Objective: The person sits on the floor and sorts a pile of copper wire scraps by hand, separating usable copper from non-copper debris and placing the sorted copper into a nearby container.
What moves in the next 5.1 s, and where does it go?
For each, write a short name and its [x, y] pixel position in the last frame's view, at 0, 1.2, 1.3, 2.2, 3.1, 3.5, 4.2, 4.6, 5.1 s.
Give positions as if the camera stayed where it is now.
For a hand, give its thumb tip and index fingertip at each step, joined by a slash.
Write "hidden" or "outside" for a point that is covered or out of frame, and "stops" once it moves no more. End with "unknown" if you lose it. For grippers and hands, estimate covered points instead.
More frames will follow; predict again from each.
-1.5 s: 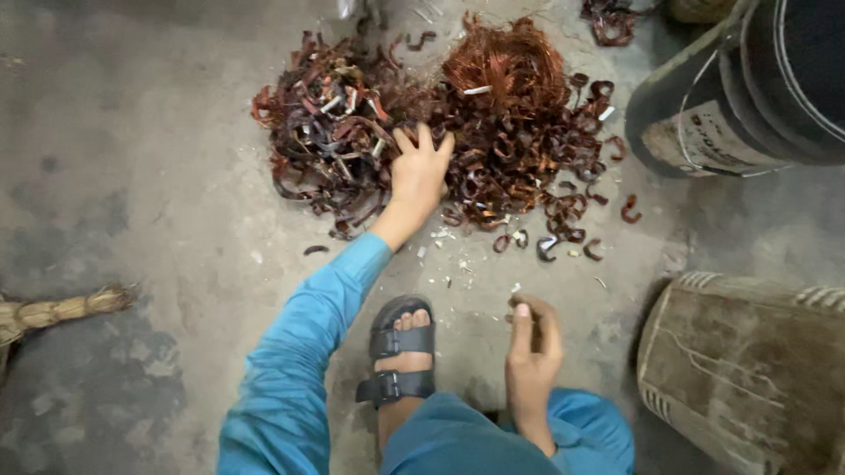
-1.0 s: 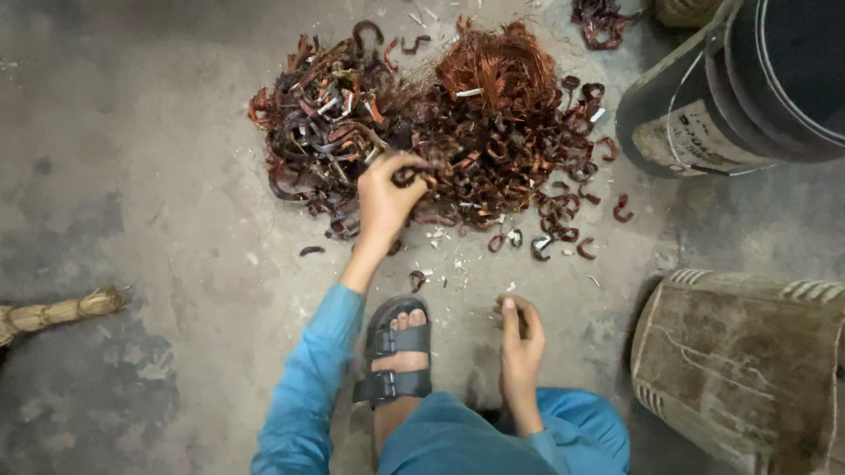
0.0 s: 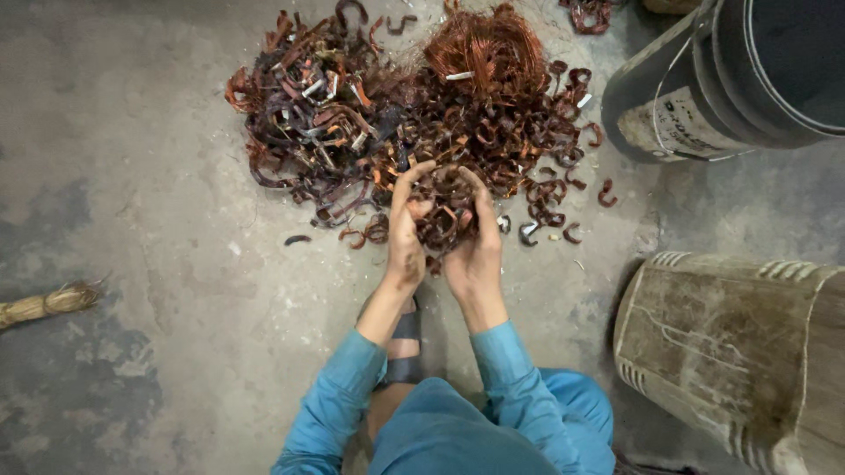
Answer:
handful of curled copper scraps: [445, 211] [813, 376] hidden hidden hidden hidden hidden hidden hidden
bunch of small copper loops: hidden hidden hidden hidden hidden [454, 263] [471, 287] [481, 291] [444, 269]
left hand: [429, 206]/[432, 169] [372, 212]/[371, 202] [377, 221]/[373, 209] [374, 161]/[371, 154] [374, 269]/[363, 229] [404, 280]/[400, 230] [426, 263]/[433, 227] [417, 235]/[423, 215] [390, 275]/[396, 254]
right hand: [487, 196]/[466, 174] outside unknown

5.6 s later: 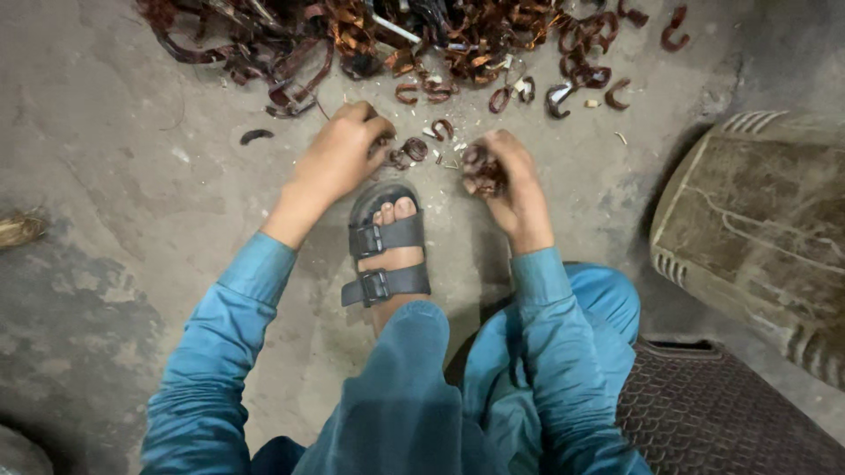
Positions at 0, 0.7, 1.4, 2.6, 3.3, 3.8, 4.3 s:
bunch of small copper loops: [482, 173] [467, 179] [440, 123] [547, 169] [549, 133] [624, 216] outside
left hand: [383, 151]/[387, 133] [397, 143]/[406, 124] [395, 95]/[419, 52] [493, 123]/[500, 96] [500, 141]/[509, 105] [515, 124]/[524, 111] [505, 139]/[522, 130]
right hand: [490, 139]/[490, 152] [472, 154]/[460, 139] [434, 125]/[439, 111] [552, 148]/[558, 135] [541, 137]/[553, 126] [650, 203]/[645, 184] outside

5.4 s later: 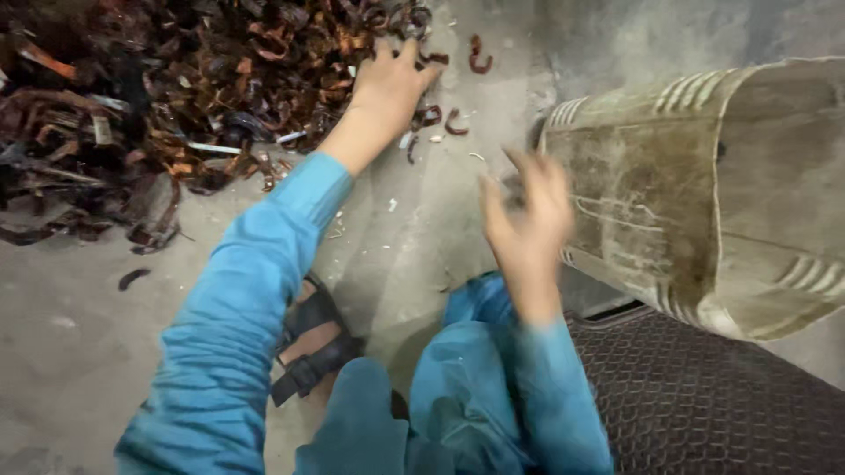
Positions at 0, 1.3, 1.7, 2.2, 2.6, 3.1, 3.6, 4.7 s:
bunch of dark copper hooks: [420, 79] [410, 56] [373, 78] [531, 158] hidden hidden hidden hidden
small reddish copper coil piece: hidden hidden [429, 94] [429, 94] [432, 101] [435, 109] [416, 151] hidden
left hand: [403, 115]/[433, 74] [419, 66]/[423, 50] [407, 75]/[399, 54] [610, 227]/[621, 161] [453, 85]/[457, 48] [426, 110]/[436, 93] [411, 158]/[411, 143] [383, 109]/[386, 98]
right hand: [493, 188]/[511, 158] [433, 117]/[439, 96] [461, 111]/[460, 109] [599, 182]/[588, 137] unknown

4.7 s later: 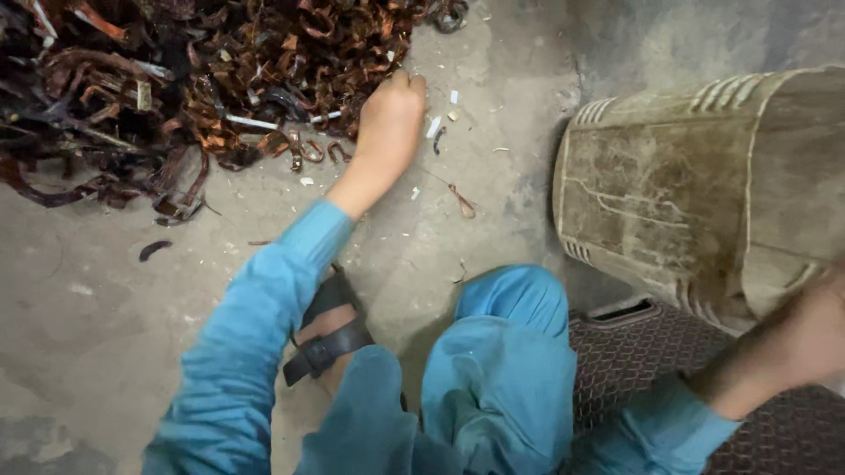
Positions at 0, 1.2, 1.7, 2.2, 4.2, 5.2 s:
tangled clump of copper scraps: hidden hidden [353, 76] [370, 160] hidden hidden
small handful of copper loops: hidden hidden hidden hidden [319, 210] [376, 211]
left hand: [410, 100]/[414, 90] [363, 5]/outside [351, 90]/[367, 32] [363, 182]/[364, 115] [329, 220]/[319, 195] [339, 164]/[304, 131]
right hand: [808, 245]/[830, 246] [761, 327]/[794, 317] [588, 276]/[590, 259] [439, 123]/[386, 105] [602, 285]/[655, 263] [370, 225]/[373, 185]

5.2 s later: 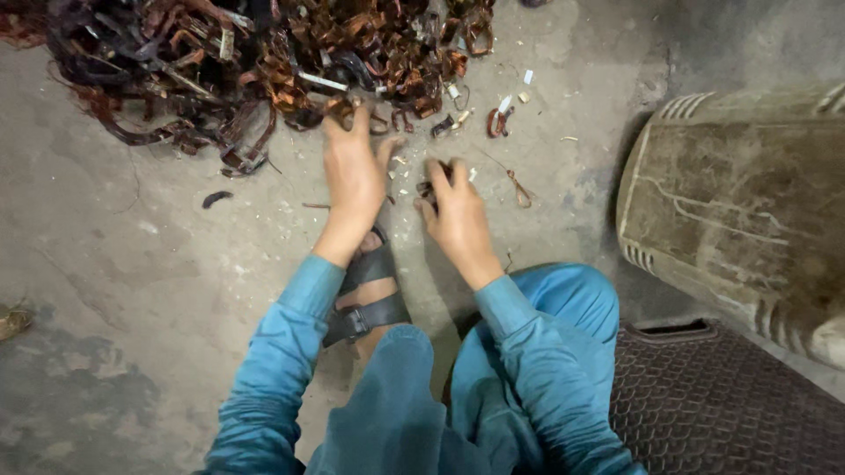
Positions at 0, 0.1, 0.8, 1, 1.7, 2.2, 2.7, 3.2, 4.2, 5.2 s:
small handful of copper loops: [429, 189] [423, 189] [462, 184] [460, 179] hidden hidden hidden hidden hidden hidden
handful of brown and orange copper scraps: hidden hidden hidden hidden hidden hidden [509, 137] [540, 142] [379, 217] [434, 219]
left hand: [398, 137]/[369, 99] [411, 130]/[381, 100] [455, 189]/[456, 175] [503, 202]/[507, 174] [441, 147]/[427, 104] [431, 130]/[438, 88] [426, 157]/[425, 125] [347, 176]/[341, 153] [363, 233]/[363, 216] [400, 215]/[407, 179]
right hand: [421, 202]/[430, 162] [426, 202]/[423, 177] [483, 166]/[459, 153] [511, 169]/[473, 151] unknown

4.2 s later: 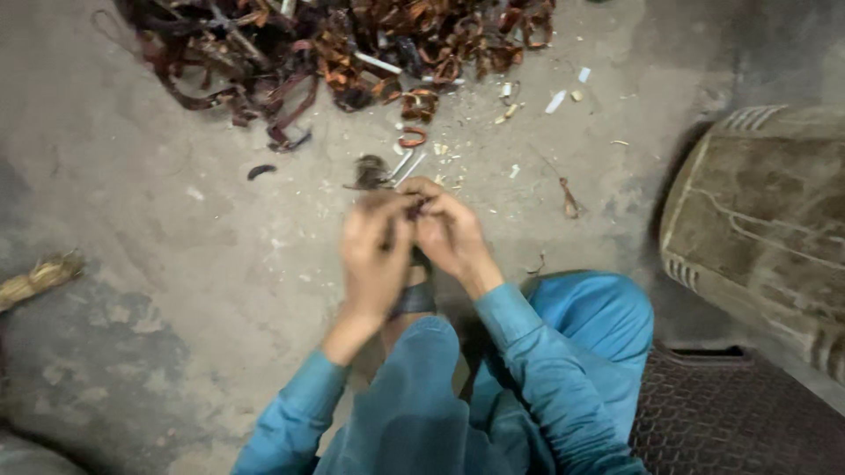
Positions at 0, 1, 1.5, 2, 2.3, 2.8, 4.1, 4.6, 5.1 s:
handful of brown and orange copper scraps: [417, 206] [470, 213] [486, 202] hidden hidden hidden hidden hidden hidden
dark wire scrap with white sleeve: [400, 168] [400, 168] [400, 168] [392, 153] [392, 137] hidden hidden hidden hidden
left hand: [401, 220]/[403, 203] [436, 206]/[447, 170] [462, 201]/[466, 167] [424, 194]/[413, 184] [404, 147]/[394, 136] outside [284, 40]/[266, 16] [331, 97]/[334, 64] [395, 117]/[385, 53]
right hand: [435, 201]/[409, 191] [471, 187]/[468, 203] [511, 173]/[473, 173] [835, 299]/outside outside [629, 213]/[636, 207] outside/[354, 7] [360, 45]/[350, 52] outside

